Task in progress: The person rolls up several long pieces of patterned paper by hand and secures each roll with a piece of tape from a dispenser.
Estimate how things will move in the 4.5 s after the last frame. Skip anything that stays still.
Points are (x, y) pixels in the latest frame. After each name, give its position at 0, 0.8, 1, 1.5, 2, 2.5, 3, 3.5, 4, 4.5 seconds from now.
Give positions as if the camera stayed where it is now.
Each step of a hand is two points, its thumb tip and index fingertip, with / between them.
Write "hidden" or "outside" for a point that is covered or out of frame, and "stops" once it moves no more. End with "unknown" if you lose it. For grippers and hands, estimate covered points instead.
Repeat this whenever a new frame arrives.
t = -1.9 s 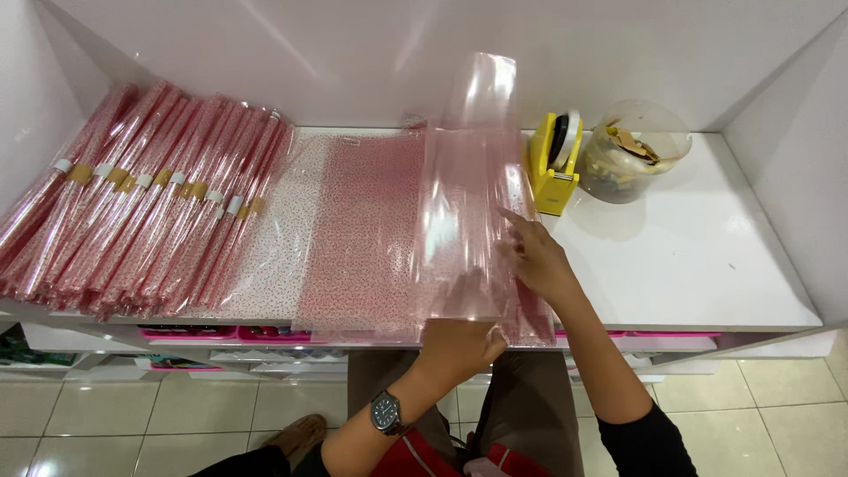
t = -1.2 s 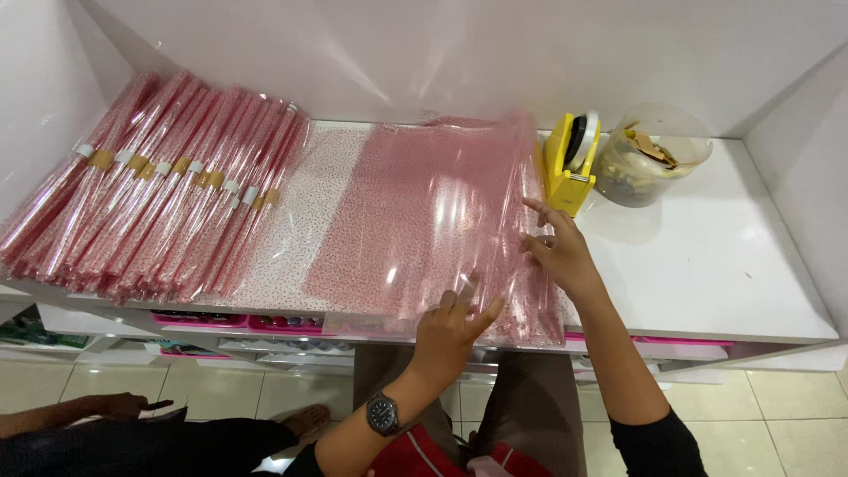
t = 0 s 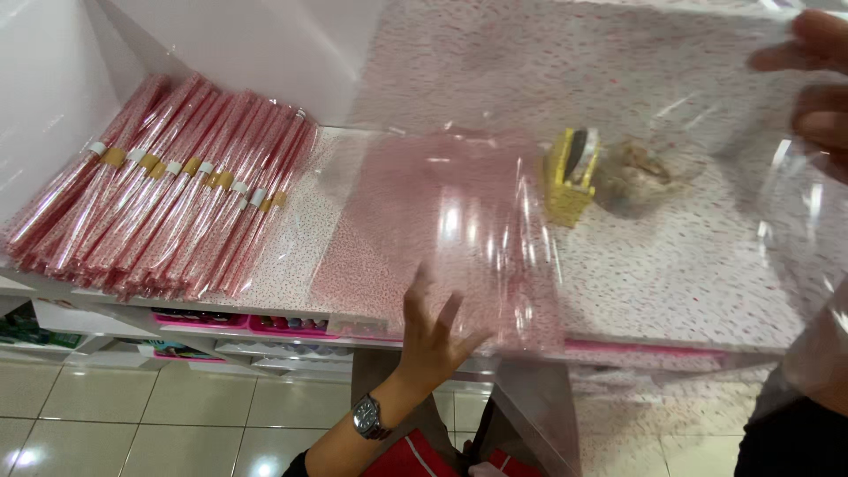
red-dotted clear wrapping sheet: (583, 186) (430, 229) (431, 230) (432, 227) (441, 213) (437, 227) (438, 231) (435, 236) (439, 238) (439, 244)
left hand: (495, 330)/(461, 295) (416, 333)/(414, 329) (413, 322)/(416, 317) (400, 322)/(405, 318) (412, 357)/(416, 358) (418, 317)/(422, 310) (428, 328)/(425, 278) (394, 309)/(399, 286) (379, 294)/(380, 283) (394, 317)/(388, 295)
right hand: (812, 123)/(792, 19) (465, 346)/(421, 319) (481, 310)/(460, 307) (461, 328)/(462, 307) (528, 109)/(500, 65) (468, 331)/(436, 300) (486, 305)/(473, 291) (481, 288)/(460, 266) (492, 282)/(480, 275) (498, 280)/(475, 259)

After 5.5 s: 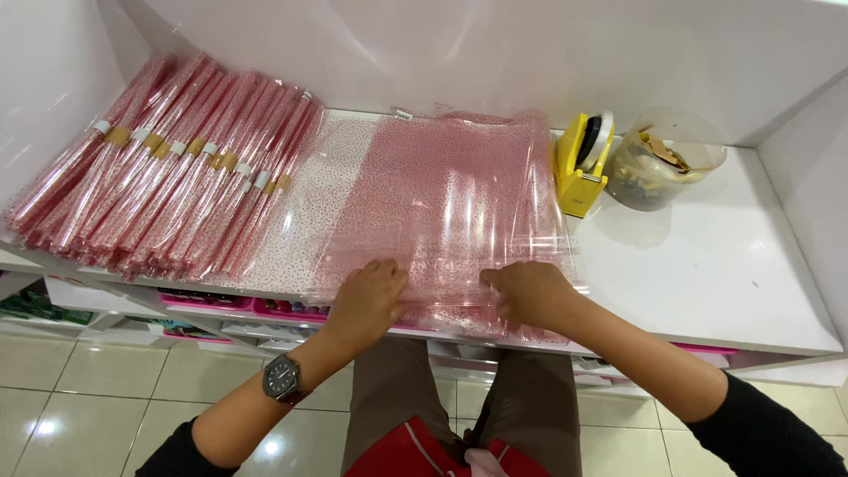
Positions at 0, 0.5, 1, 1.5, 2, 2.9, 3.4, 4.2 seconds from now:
red-dotted clear wrapping sheet: (447, 258) (443, 271) (438, 282) (442, 291) (445, 286) (429, 291) (444, 289) (446, 287)
left hand: (401, 306)/(400, 289) (398, 319)/(405, 296) (400, 321)/(401, 304) (391, 305)/(396, 292) (391, 302)/(395, 286) (399, 315)/(398, 289) (419, 312)/(402, 299) (405, 299)/(412, 284)
right hand: (508, 308)/(488, 283) (505, 297)/(485, 270) (500, 283)/(488, 276) (502, 308)/(486, 277) (510, 285)/(500, 271) (508, 275)/(514, 218) (485, 271)/(486, 268) (507, 294)/(498, 267)

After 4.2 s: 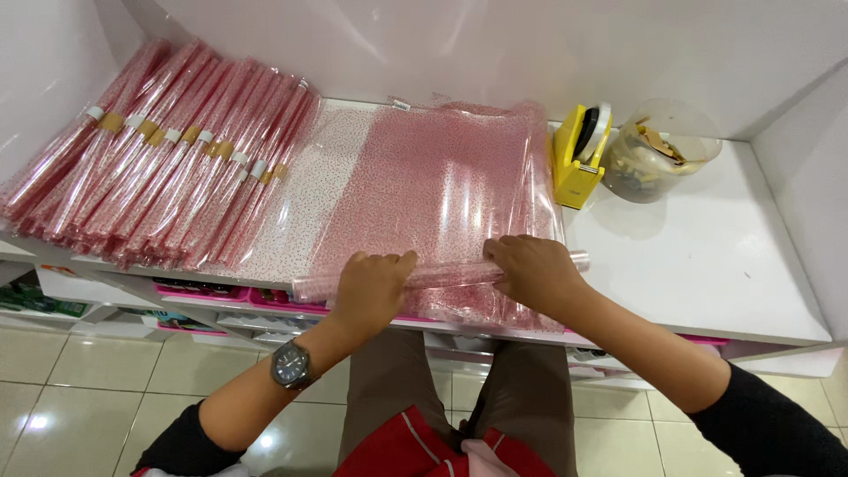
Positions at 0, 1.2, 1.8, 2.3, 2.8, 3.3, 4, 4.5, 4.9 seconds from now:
red-dotted clear wrapping sheet: (443, 276) (441, 271) (444, 275) (445, 270) (221, 143) (320, 181) (321, 178) (312, 197) (352, 153)
left hand: (402, 288)/(409, 273) (407, 284)/(398, 272) (429, 302)/(413, 268) (411, 267)/(407, 254) (364, 209)/(355, 221) (386, 230)/(388, 245) (372, 233)/(407, 240) (403, 270)/(412, 246) (441, 219)/(435, 229)
right hand: (503, 283)/(495, 257) (503, 274)/(486, 247) (500, 278)/(489, 249) (521, 283)/(499, 246) (574, 292)/(547, 279) (496, 309)/(474, 333) (464, 331)/(474, 345) (473, 377)/(443, 320) (466, 341)/(461, 287)

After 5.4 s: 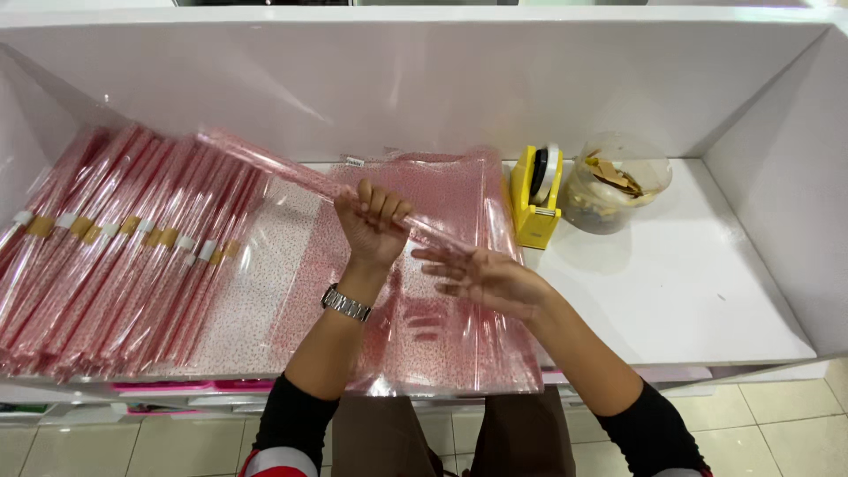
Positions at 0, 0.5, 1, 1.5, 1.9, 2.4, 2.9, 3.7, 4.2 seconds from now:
red-dotted clear wrapping sheet: (338, 195) (298, 209) (315, 187) (285, 168) (274, 179) (290, 180) (274, 177) (265, 185) (290, 182)
left hand: (344, 187)/(361, 211) (327, 200)/(343, 217) (360, 186)/(353, 198) (336, 173)/(337, 201) (325, 177)/(338, 198) (338, 175)/(341, 192) (307, 183)/(326, 201) (314, 182)/(334, 205) (360, 185)/(345, 192)
right hand: (465, 272)/(432, 248) (432, 279)/(419, 250) (462, 256)/(441, 254) (425, 280)/(411, 270) (448, 257)/(422, 238) (457, 262)/(424, 249) (441, 278)/(413, 261) (454, 269)/(425, 242) (469, 254)/(431, 251)

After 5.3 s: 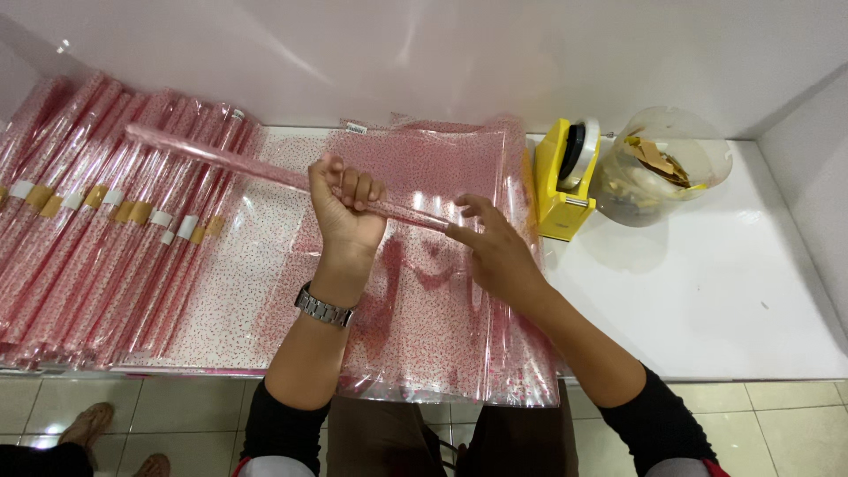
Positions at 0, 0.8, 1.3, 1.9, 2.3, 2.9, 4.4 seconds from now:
red-dotted clear wrapping sheet: (289, 179) (302, 182) (367, 180) (453, 227) (450, 180) (343, 158) (279, 172)
left hand: (330, 158)/(337, 174) (354, 169)/(350, 186) (357, 157)/(354, 185) (405, 166)/(402, 185) (386, 168)/(369, 148) (362, 158)/(373, 155) (297, 165)/(328, 205)
right hand: (481, 245)/(442, 235) (485, 252)/(446, 244) (492, 214)/(476, 203) (484, 229)/(454, 241) (489, 223)/(472, 194) (479, 219)/(489, 187) (474, 242)/(449, 247)

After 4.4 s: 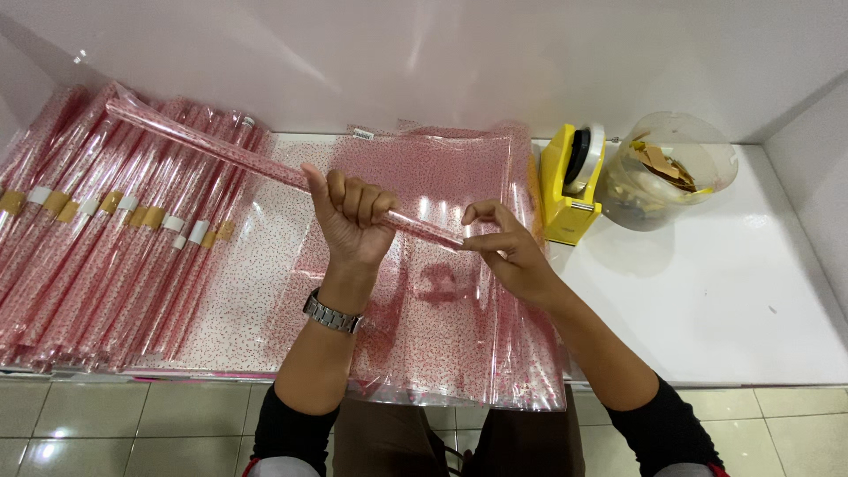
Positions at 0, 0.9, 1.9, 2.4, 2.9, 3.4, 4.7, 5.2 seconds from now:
red-dotted clear wrapping sheet: (288, 175) (264, 177) (318, 185) (290, 171) (467, 247) (464, 185) (301, 181) (310, 181)
left hand: (304, 169)/(334, 207) (291, 176)/(328, 210) (298, 184)/(343, 196) (294, 177)/(338, 197) (442, 207)/(427, 216) (456, 198)/(473, 187) (279, 175)/(314, 187) (283, 177)/(315, 181)
right hand: (479, 244)/(454, 249) (475, 265)/(448, 245) (486, 224)/(456, 221) (472, 258)/(451, 235) (485, 237)/(454, 233) (490, 209)/(477, 170) (488, 213)/(451, 230) (463, 235)/(456, 219)

